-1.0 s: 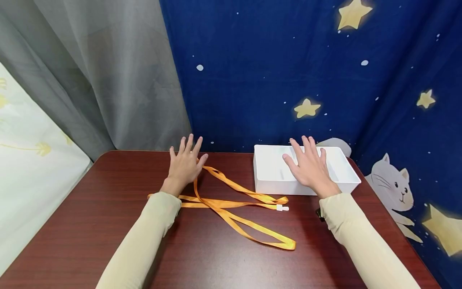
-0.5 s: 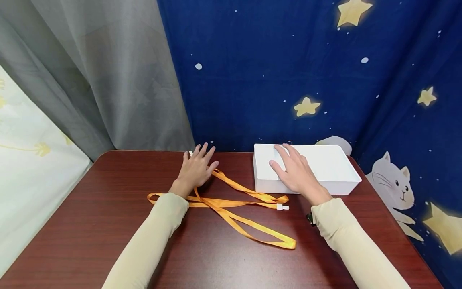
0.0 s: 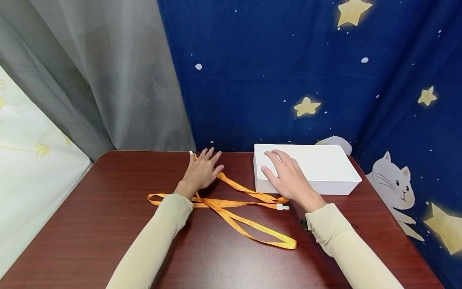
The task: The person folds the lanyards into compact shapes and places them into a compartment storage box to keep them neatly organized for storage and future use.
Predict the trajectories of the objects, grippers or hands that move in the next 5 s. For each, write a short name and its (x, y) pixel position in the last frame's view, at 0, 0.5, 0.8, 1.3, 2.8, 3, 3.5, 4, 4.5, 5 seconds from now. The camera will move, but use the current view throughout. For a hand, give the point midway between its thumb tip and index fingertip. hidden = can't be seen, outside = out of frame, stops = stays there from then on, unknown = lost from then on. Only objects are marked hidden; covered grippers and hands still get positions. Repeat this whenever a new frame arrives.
orange lanyard with white clip: (235, 186) (235, 186) (235, 186) (235, 186) (234, 179) (235, 179) (237, 177) (240, 171) (238, 169) (241, 165)
left hand: (217, 159) (222, 170) (222, 175) (224, 179) (222, 176) (222, 175) (224, 172) (228, 167) (226, 169) (227, 172)
right hand: (260, 160) (252, 166) (247, 172) (243, 176) (240, 182) (240, 182) (242, 184) (240, 182) (241, 184) (244, 177)

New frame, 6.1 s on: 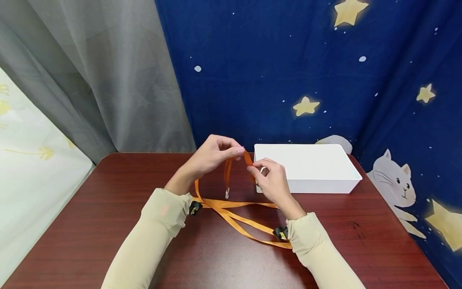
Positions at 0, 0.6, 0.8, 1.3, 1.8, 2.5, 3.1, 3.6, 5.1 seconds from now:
orange lanyard with white clip: (245, 156) (249, 157) (248, 157) (246, 160) (244, 165) (241, 166) (240, 169) (240, 169) (236, 172)
left hand: (239, 154) (242, 155) (243, 157) (243, 150) (243, 150) (241, 149) (244, 152) (243, 154) (224, 145)
right hand: (244, 169) (245, 166) (244, 167) (241, 169) (236, 179) (235, 180) (233, 172) (230, 179) (237, 188)

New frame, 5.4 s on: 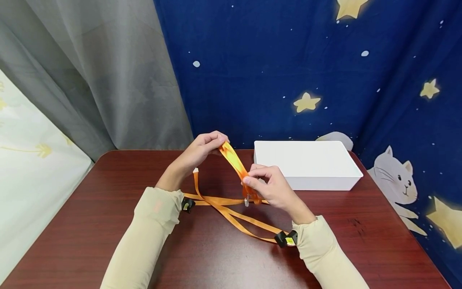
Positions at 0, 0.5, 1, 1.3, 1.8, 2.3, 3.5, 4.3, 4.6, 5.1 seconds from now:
orange lanyard with white clip: (238, 167) (245, 163) (252, 163) (255, 166) (257, 167) (259, 165) (259, 157) (254, 151) (254, 152) (252, 159)
left hand: (222, 142) (224, 147) (233, 160) (241, 165) (247, 169) (258, 181) (254, 173) (246, 169) stops
right hand: (239, 183) (244, 174) (250, 165) (252, 162) (255, 156) (256, 150) (266, 146) (270, 140) (267, 144) (256, 156)

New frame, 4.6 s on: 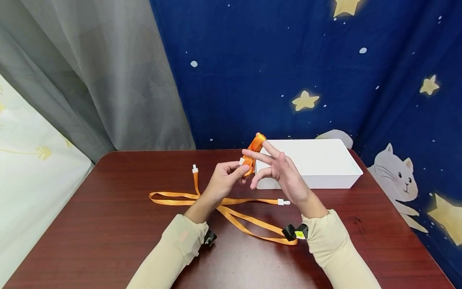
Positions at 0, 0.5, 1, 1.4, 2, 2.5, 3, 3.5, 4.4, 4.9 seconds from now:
orange lanyard with white clip: (253, 151) (250, 158) (249, 163) (248, 163) (248, 164) (247, 165) (246, 163) (245, 164) (245, 167) (245, 163)
right hand: (264, 143) (254, 155) (245, 171) (242, 174) (241, 183) (240, 185) (238, 187) (237, 186) (239, 186) (249, 171)

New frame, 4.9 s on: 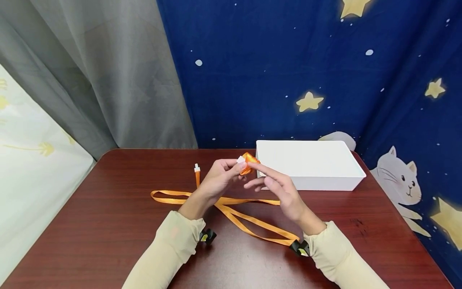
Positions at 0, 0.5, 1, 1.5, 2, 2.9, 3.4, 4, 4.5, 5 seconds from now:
orange lanyard with white clip: (248, 163) (245, 153) (255, 153) (265, 156) (270, 157) (272, 165) (271, 170) stops
left hand: (244, 166) (241, 154) (251, 156) (260, 159) (266, 161) (267, 170) (268, 166) (254, 167) (244, 176) (235, 198)
right hand: (253, 172) (267, 161) (295, 157) (302, 159) (300, 162) stops

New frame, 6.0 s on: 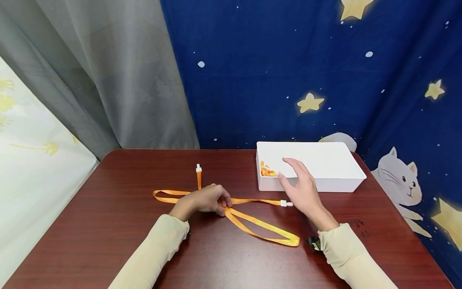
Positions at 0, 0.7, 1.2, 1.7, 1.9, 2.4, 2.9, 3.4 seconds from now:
orange lanyard with white clip: (231, 214) (233, 214) (234, 213) (241, 204) (243, 203) (245, 199) (251, 192) (257, 181)
left hand: (223, 213) (223, 213) (224, 212) (230, 203) (232, 199) (233, 194) (236, 187) (237, 176)
right hand: (277, 167) (250, 188) (245, 199) (241, 208) (238, 207) (241, 205) (250, 198) (244, 187)

